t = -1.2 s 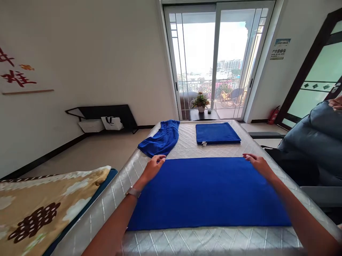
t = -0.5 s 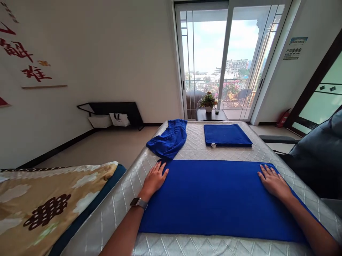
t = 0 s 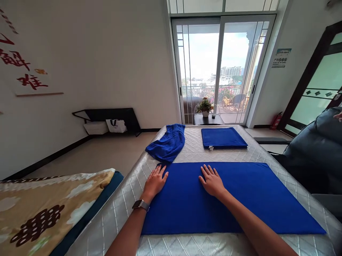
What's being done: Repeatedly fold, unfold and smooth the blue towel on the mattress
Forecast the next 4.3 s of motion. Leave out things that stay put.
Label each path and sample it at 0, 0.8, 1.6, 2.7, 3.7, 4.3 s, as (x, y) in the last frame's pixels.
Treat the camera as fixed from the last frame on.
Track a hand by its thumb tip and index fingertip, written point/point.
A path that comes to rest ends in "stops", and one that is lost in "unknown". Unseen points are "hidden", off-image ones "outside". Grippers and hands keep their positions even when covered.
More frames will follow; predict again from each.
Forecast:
blue towel with white tag: (222, 193) (222, 193) (222, 193) (222, 193) (209, 188) (198, 195)
left hand: (167, 172)/(165, 165) (167, 171)/(166, 166) (212, 199)/(214, 186) (206, 201)/(205, 196) (305, 223)/(301, 225) (239, 211)/(240, 210)
right hand: (200, 175)/(202, 167) (260, 170)/(262, 164) (213, 197)/(215, 183) (270, 167)/(267, 164) (264, 162)/(266, 160) (250, 158)/(252, 162)

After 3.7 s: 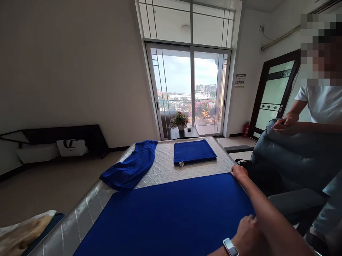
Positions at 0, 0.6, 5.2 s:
blue towel with white tag: (174, 217) (152, 234) (172, 222)
left hand: (266, 234)/(263, 238) (200, 240)/(200, 239) outside
right hand: (231, 173)/(233, 172) (217, 172)/(220, 175) (221, 170)/(200, 175)

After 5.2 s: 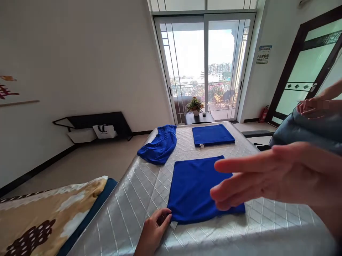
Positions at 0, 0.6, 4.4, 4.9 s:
blue towel with white tag: (202, 186) (203, 187) (208, 178) (205, 177)
left hand: (174, 213)/(173, 214) (173, 213)/(173, 215) (177, 212)/(179, 209) (173, 210)/(175, 209)
right hand: (284, 137)/(248, 146) (242, 212)/(241, 209) unknown

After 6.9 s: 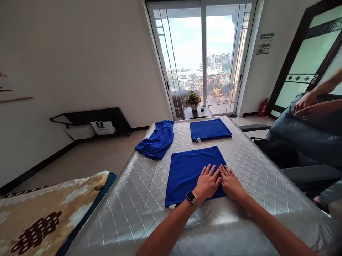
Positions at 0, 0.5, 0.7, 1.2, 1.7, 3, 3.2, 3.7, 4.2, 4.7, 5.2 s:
left hand: (221, 179)/(221, 169) (179, 191)/(176, 177) (174, 195)/(171, 181) (198, 171)/(196, 163) (203, 157)/(198, 152) (181, 160)/(174, 155) (178, 155)/(174, 149) (200, 153)/(201, 151) (203, 154)/(199, 149) (181, 158)/(176, 153) (172, 156)/(172, 155)
right hand: (220, 177)/(218, 167) (220, 182)/(222, 171) (218, 172)/(220, 165) (211, 154)/(213, 148) (212, 153)/(215, 148) (214, 153)/(214, 147) (214, 153)/(214, 147) (213, 153)/(214, 147) (214, 153)/(214, 147) (215, 153)/(215, 148) (217, 146)/(219, 147)

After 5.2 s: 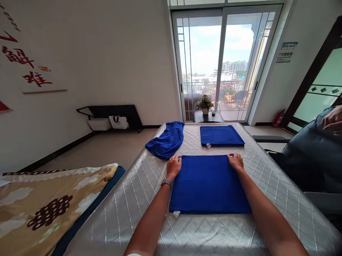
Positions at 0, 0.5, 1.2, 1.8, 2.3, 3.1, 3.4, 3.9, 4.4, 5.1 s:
blue towel with white tag: (208, 181) (208, 182) (208, 181) (208, 179) (211, 166) (210, 191) (209, 181) (209, 177) stops
left hand: (180, 158)/(181, 157) (181, 157)/(182, 155) (181, 156)/(183, 154) (183, 152)/(182, 151) (159, 146)/(155, 144) (182, 158)/(183, 156) (182, 156)/(184, 154) (185, 151)/(187, 151) (226, 160)/(225, 157) (190, 159)/(184, 154)
right hand: (229, 154)/(230, 155) (228, 153)/(229, 155) (231, 151)/(230, 152) (231, 150)/(231, 151) (271, 147)/(273, 146) (234, 156)/(231, 156) (230, 153)/(227, 153) (231, 152)/(227, 151) (223, 163)/(221, 154) (222, 159)/(224, 153)

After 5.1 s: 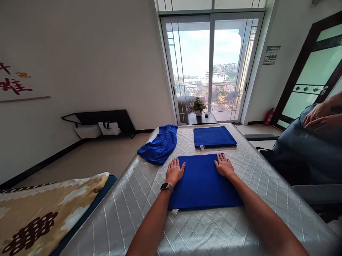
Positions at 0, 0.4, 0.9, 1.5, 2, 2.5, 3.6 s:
left hand: (183, 164)/(178, 159) (210, 173)/(204, 165) (204, 182)/(198, 172) (194, 194)/(186, 181) (220, 199)/(215, 183) (175, 216)/(180, 207) (175, 213)/(178, 213)
right hand: (215, 161)/(218, 155) (220, 176)/(223, 167) (222, 177)/(224, 168) (224, 196)/(226, 183) (227, 198)/(228, 185) (228, 199)/(227, 186) (237, 206)/(232, 203)

